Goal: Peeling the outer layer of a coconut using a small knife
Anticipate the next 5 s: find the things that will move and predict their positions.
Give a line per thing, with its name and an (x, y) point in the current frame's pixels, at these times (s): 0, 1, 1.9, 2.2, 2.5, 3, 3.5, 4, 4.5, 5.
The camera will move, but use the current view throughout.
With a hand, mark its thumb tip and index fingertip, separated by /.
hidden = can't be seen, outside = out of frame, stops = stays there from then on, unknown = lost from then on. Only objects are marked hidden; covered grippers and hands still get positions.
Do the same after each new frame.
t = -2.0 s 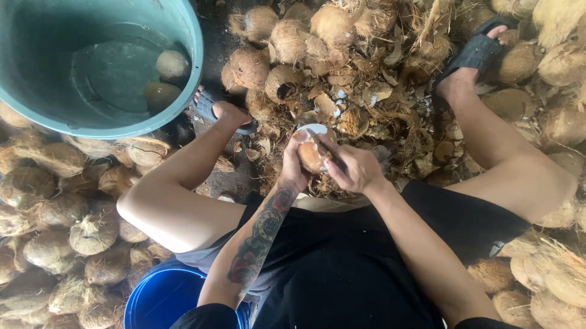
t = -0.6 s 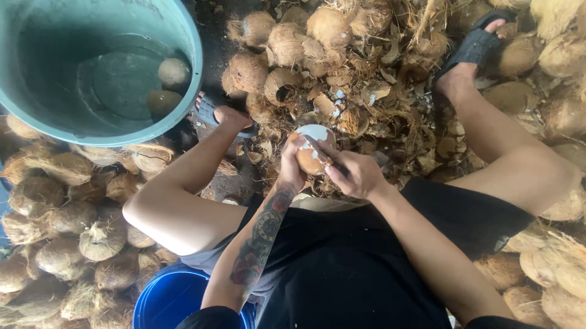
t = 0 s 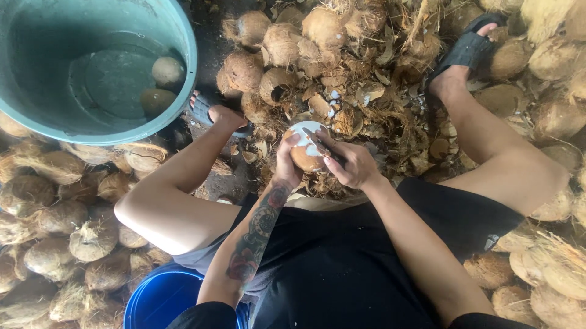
small dark-handled knife: (323, 147) (315, 157) (329, 149) (330, 145) (357, 125) (318, 155) (333, 137) (332, 142) (316, 155) (362, 119)
left hand: (301, 129)/(306, 122) (296, 135)/(299, 125) (301, 139)/(302, 126) (300, 141)/(304, 123) (289, 141)/(310, 118) (290, 135)/(309, 131) (280, 127)/(307, 120) (288, 135)/(310, 131) (285, 131)/(305, 130) (285, 136)/(307, 129)
right hand: (329, 160)/(318, 132) (322, 169)/(310, 144) (332, 157)/(319, 132) (332, 153)/(322, 127) (354, 136)/(352, 137) (317, 165)/(314, 157) (338, 150)/(329, 138) (320, 144)/(323, 155) (316, 171)/(313, 151) (353, 122)/(350, 131)

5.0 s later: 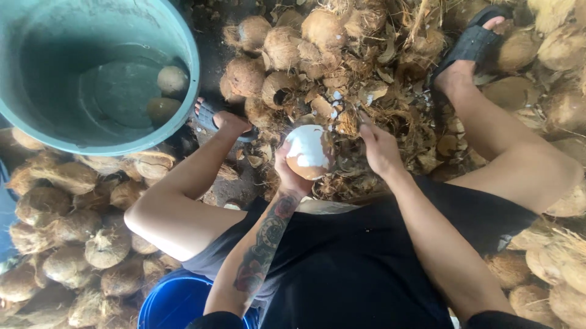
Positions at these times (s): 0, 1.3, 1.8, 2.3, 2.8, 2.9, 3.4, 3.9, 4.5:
small dark-handled knife: (363, 120) (326, 160) (324, 156) (324, 156) (324, 156) (328, 155) (325, 154) (353, 128) (335, 145)
right hand: (354, 123)/(353, 132) (323, 174)/(315, 152) (324, 166)/(325, 126) (377, 116)/(374, 117) (326, 168)/(322, 138) (328, 164)/(325, 136) (328, 169)/(321, 139) (355, 140)/(348, 123) (333, 154)/(324, 133)

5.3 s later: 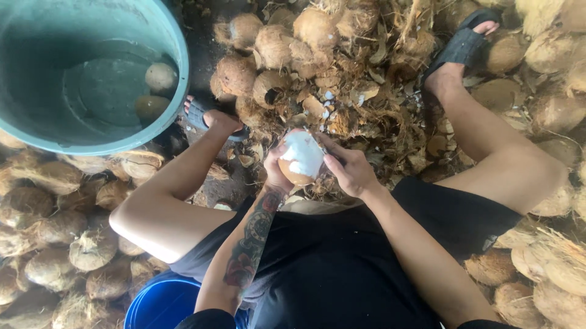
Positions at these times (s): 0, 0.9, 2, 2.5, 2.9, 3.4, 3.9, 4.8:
partly peeled coconut: (300, 157) (300, 157) (305, 148) (301, 144) (310, 154) (303, 151) stops
small dark-handled knife: (323, 148) (317, 155) (317, 156) (312, 144) (359, 115) (318, 147) (319, 150) (321, 153)
left hand: (285, 148)/(303, 128) (287, 147)/(300, 129) (302, 145)/(302, 127) (300, 139)/(295, 124) (312, 162)/(307, 130) (309, 155)/(300, 130) (312, 156)/(302, 128) (301, 155)/(302, 127)
right hand: (330, 160)/(319, 136) (320, 166)/(311, 141) (316, 165)/(313, 138) (309, 155)/(309, 129) (361, 126)/(363, 130) (311, 167)/(304, 154) (321, 161)/(314, 140) (325, 163)/(316, 139)

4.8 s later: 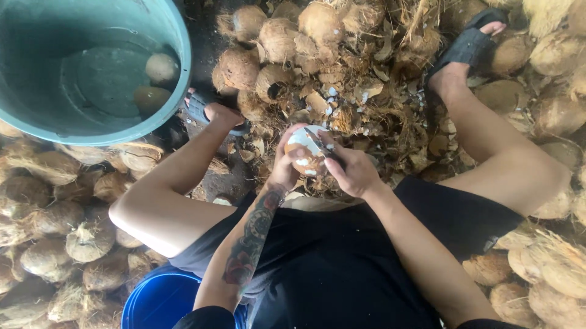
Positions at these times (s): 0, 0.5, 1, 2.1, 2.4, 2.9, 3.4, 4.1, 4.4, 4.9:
small dark-handled knife: (325, 150) (337, 149) (339, 138) (324, 150) (317, 151) (328, 131) (318, 148) (319, 151) (335, 139) (321, 147)
left hand: (305, 152)/(306, 123) (302, 152)/(313, 126) (297, 154)/(311, 130) (297, 138)/(312, 143) (307, 145)/(307, 125) (303, 141)/(308, 124) (294, 137)/(299, 128) (300, 141)/(305, 126) (294, 145)/(312, 129) (295, 142)/(308, 125)
right hand: (329, 161)/(320, 136) (337, 162)/(337, 126) (327, 147)/(326, 142) (325, 154)/(324, 153) (315, 161)/(315, 159) (323, 140)/(331, 152) (318, 163)/(313, 147) (321, 161)/(318, 138) (325, 134)/(329, 133) (329, 162)/(323, 129)

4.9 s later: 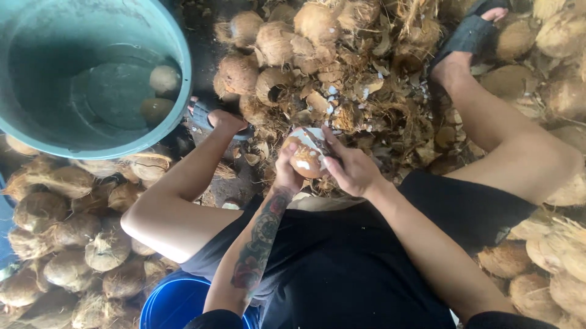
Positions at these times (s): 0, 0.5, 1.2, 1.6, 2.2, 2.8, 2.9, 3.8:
small dark-handled knife: (320, 147) (328, 148) (323, 150) (332, 149) (366, 115) (320, 149) (321, 145) (310, 152)
left hand: (295, 144)/(308, 126) (296, 146)/(310, 127) (291, 154)/(309, 130) (292, 152)/(310, 127) (284, 151)/(305, 129) (303, 148)/(304, 126) (301, 147)/(303, 126) (283, 131)/(295, 120)
right hand: (329, 162)/(322, 129) (331, 160)/(325, 128) (326, 164)/(321, 132) (335, 163)/(330, 125) (363, 123)/(366, 109) (325, 163)/(317, 131) (325, 162)/(316, 129) (308, 161)/(307, 129)

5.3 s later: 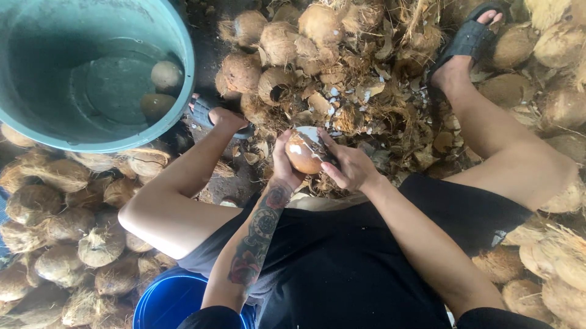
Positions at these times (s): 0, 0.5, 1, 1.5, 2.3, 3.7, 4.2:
partly peeled coconut: (309, 150) (308, 147) (303, 145) (304, 149) (301, 148) (293, 158) (300, 151)
small dark-handled knife: (322, 152) (333, 152) (327, 142) (318, 154) (321, 144) (350, 121) (318, 149)
left hand: (288, 128)/(309, 130) (284, 129)/(310, 124) (283, 127)/(299, 123) (282, 141)/(300, 133) (285, 142)/(297, 126) (267, 133)/(302, 125) (279, 136)/(299, 130)
right hand: (324, 165)/(321, 126) (325, 164)/(318, 127) (327, 174)/(323, 160) (318, 165)/(317, 129) (321, 159)/(317, 126) (344, 129)/(347, 112) (318, 165)/(318, 136)

